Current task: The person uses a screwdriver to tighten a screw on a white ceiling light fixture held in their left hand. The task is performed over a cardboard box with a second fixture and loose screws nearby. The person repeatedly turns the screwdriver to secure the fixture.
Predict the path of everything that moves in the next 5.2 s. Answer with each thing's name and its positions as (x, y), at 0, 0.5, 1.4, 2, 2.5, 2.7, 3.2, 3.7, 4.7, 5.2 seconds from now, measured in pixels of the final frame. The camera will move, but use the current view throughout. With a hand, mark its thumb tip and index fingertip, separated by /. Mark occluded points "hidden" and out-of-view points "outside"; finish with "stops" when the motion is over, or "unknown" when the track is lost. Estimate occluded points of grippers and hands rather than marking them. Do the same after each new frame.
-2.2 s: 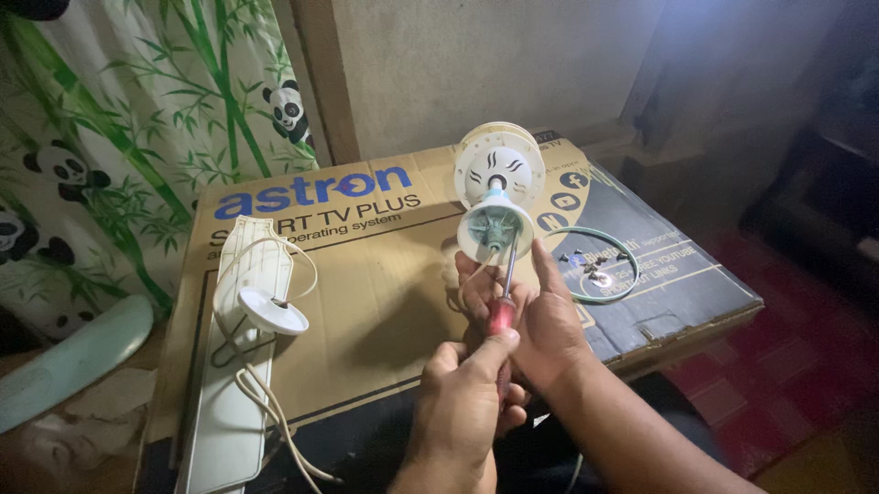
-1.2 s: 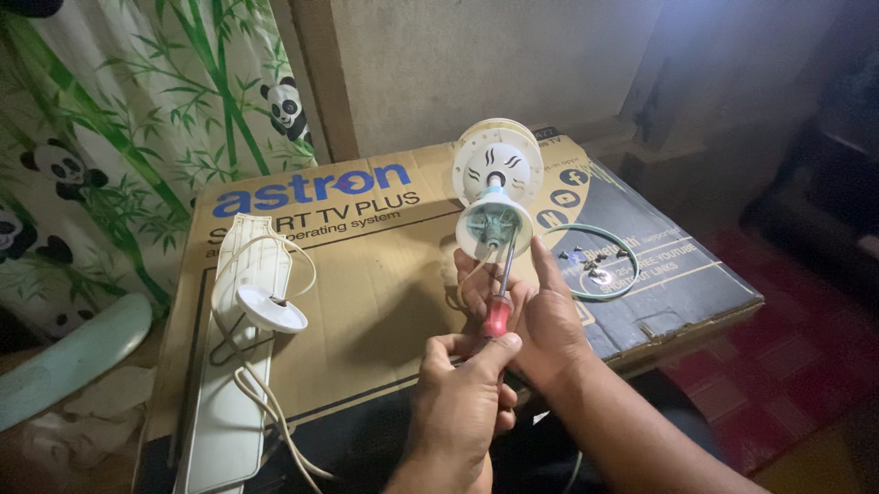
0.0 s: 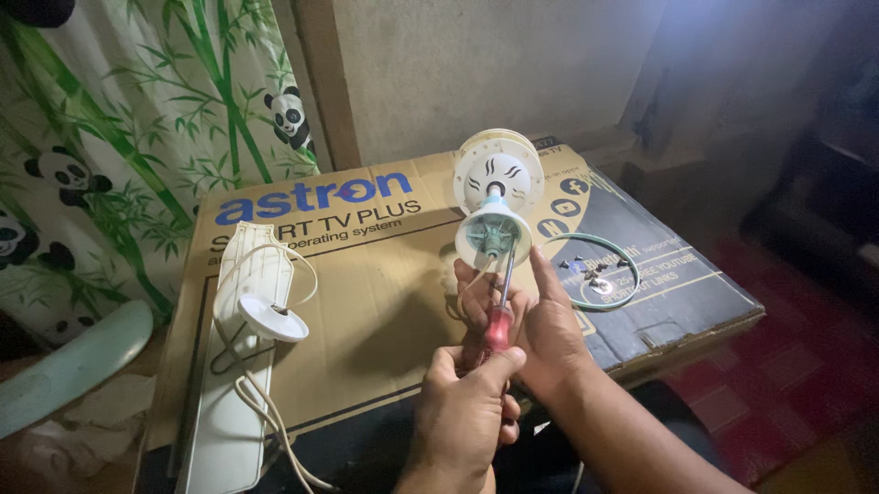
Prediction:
red-handled screwdriver: (500, 318) (497, 319) (503, 326) (505, 324) (507, 329) (497, 332) (491, 342) (502, 338) (499, 337) (487, 331)
white ceiling fixture with bell-shaped canopy: (496, 200) (495, 200) (496, 202) (497, 202) (494, 202) (491, 206) (473, 210) (473, 210) (473, 210) (462, 208)
left hand: (516, 343)/(500, 357) (516, 344)/(488, 358) (479, 327)/(506, 367) (487, 331)/(506, 374) (491, 324)/(514, 372) (521, 347)/(508, 365) (516, 356)/(507, 373) (527, 359)/(521, 377) (523, 348)/(529, 364) (516, 353)/(510, 372)
right hand: (538, 243)/(458, 268) (538, 252)/(468, 271) (542, 247)/(464, 267) (543, 251)/(474, 265) (541, 252)/(472, 265) (531, 252)/(472, 272) (528, 295)/(502, 295) (621, 265)/(602, 267) (524, 220)/(521, 257) (464, 219)/(462, 247)

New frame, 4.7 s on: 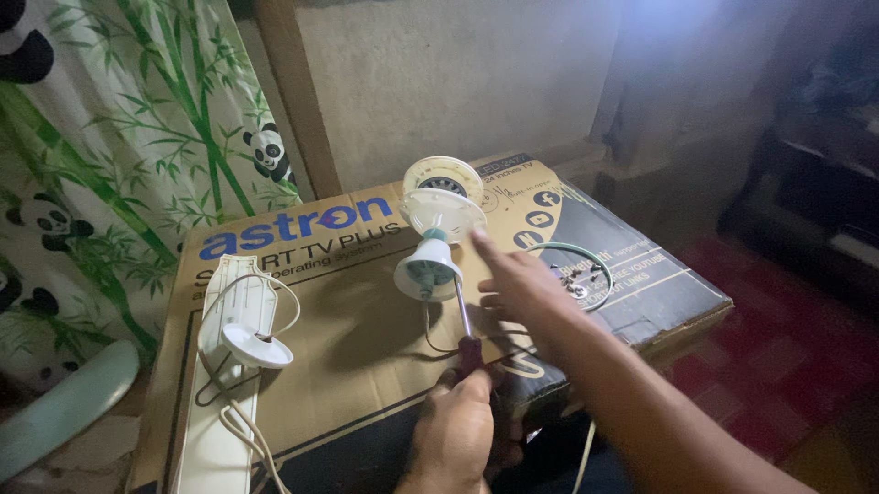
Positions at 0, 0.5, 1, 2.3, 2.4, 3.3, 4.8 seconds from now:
red-handled screwdriver: (470, 349) (457, 344) (470, 336) (490, 325) (490, 327) (480, 338) (460, 348)
white ceiling fixture with bell-shaped canopy: (438, 228) (429, 229) (449, 215) (484, 216) (485, 218) (475, 222) (464, 229)
left hand: (491, 357)/(500, 373) (484, 362)/(482, 381) (494, 359)/(494, 373) (508, 338)/(512, 374) (508, 338)/(516, 379) (502, 350)/(501, 384) (484, 356)/(481, 390)
right hand: (484, 237)/(489, 271) (430, 239)/(433, 265) (457, 206)/(431, 242) (524, 217)/(457, 251) (519, 219)/(462, 236) (467, 219)/(452, 236) (493, 211)/(452, 227)

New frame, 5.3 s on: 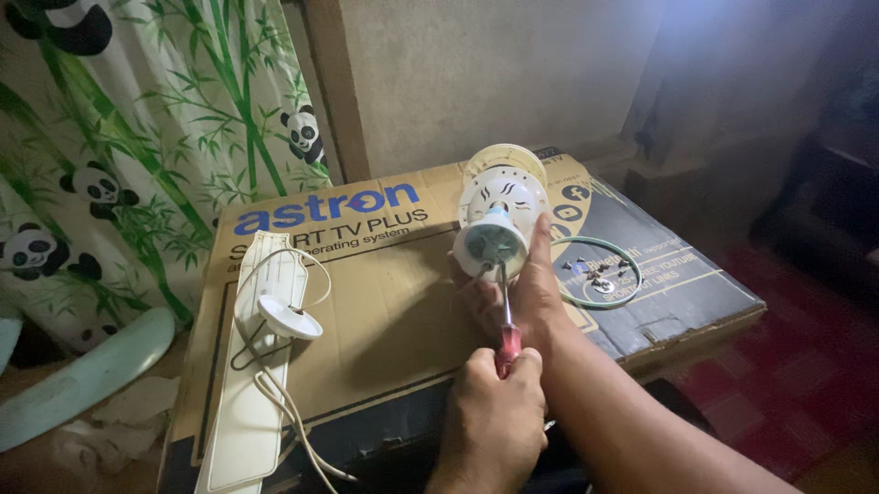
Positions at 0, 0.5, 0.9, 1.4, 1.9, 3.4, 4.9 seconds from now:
left hand: (532, 350)/(528, 383) (533, 348)/(531, 382) (532, 347)/(531, 377) (534, 346)/(531, 375) (536, 345)/(530, 373) (506, 332)/(519, 361) (520, 340)/(520, 372)
right hand: (552, 211)/(466, 238) (558, 221)/(494, 225) (547, 214)/(486, 245) (546, 207)/(489, 228) (541, 210)/(493, 227) (524, 227)/(473, 249) (528, 219)/(478, 233)

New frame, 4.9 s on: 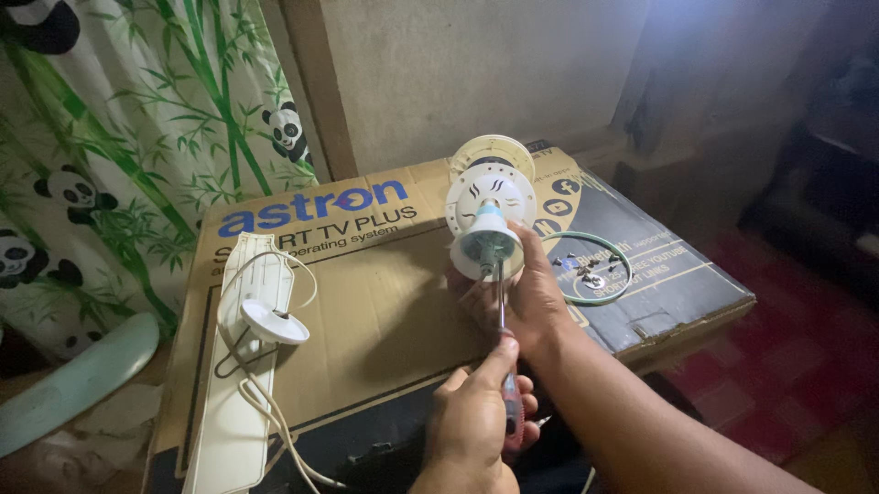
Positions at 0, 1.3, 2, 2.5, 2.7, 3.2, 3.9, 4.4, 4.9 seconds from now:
left hand: (509, 341)/(510, 373) (498, 338)/(521, 369) (486, 335)/(512, 370) (480, 337)/(510, 369) (502, 336)/(501, 369) (507, 335)/(501, 358) (493, 337)/(503, 360) (503, 341)/(499, 361) (501, 333)/(493, 364)
right hand: (515, 218)/(465, 233) (520, 223)/(471, 240) (517, 224)/(470, 234) (515, 216)/(460, 228) (511, 225)/(467, 232) (500, 227)/(454, 255) (501, 226)/(452, 247) (499, 230)/(452, 250) (499, 231)/(454, 258)

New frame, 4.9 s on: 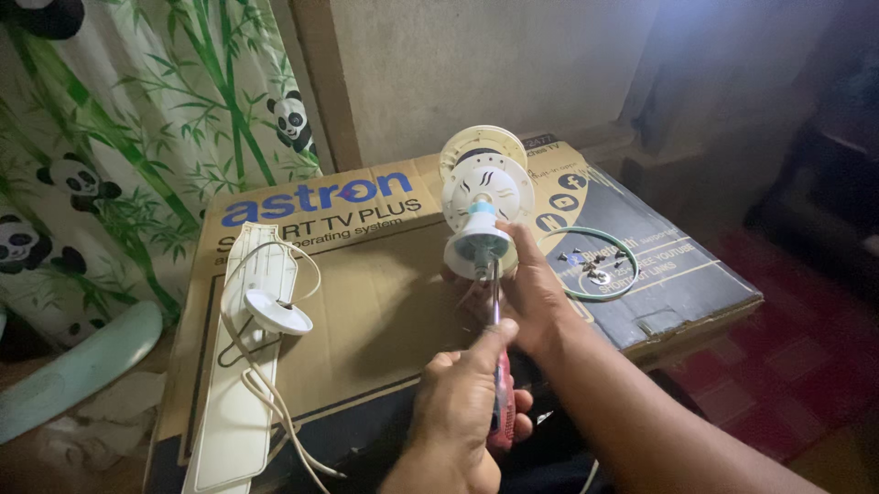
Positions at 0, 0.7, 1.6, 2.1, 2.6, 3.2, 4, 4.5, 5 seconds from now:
left hand: (505, 325)/(497, 356) (495, 333)/(502, 358) (484, 332)/(501, 357) (504, 330)/(487, 355) (484, 328)/(505, 357) (497, 337)/(491, 359) (497, 333)/(502, 357) (498, 331)/(501, 356) (511, 337)/(502, 354)

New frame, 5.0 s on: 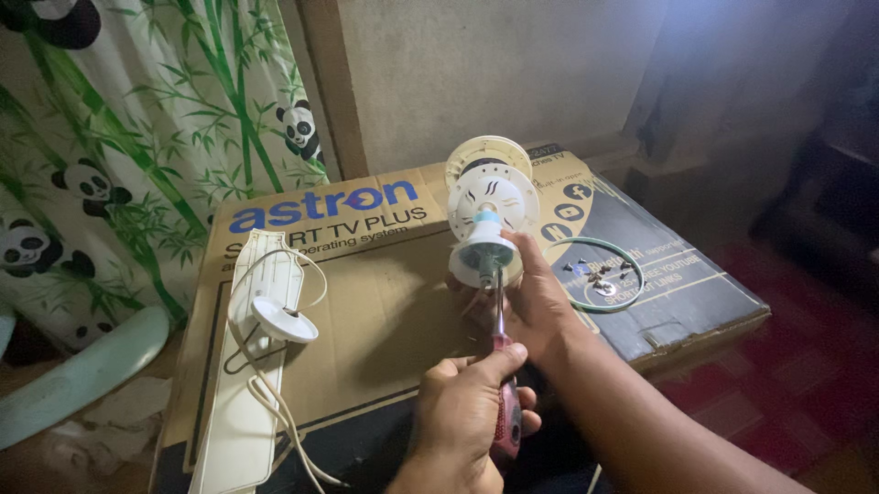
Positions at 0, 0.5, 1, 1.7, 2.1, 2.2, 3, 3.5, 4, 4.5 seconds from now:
left hand: (514, 347)/(506, 363) (527, 349)/(510, 365) (517, 348)/(499, 365) (515, 344)/(505, 364) (506, 330)/(512, 369) (515, 338)/(506, 361) (515, 337)/(507, 363) (496, 348)/(519, 375) (511, 349)/(506, 368) (513, 336)/(508, 363)
right hand: (508, 226)/(457, 256) (508, 231)/(458, 258) (511, 230)/(462, 251) (512, 227)/(462, 247) (511, 229)/(464, 252) (515, 224)/(462, 246) (514, 230)/(468, 242) (512, 238)/(471, 246) (515, 231)/(471, 243) (517, 222)/(463, 244)

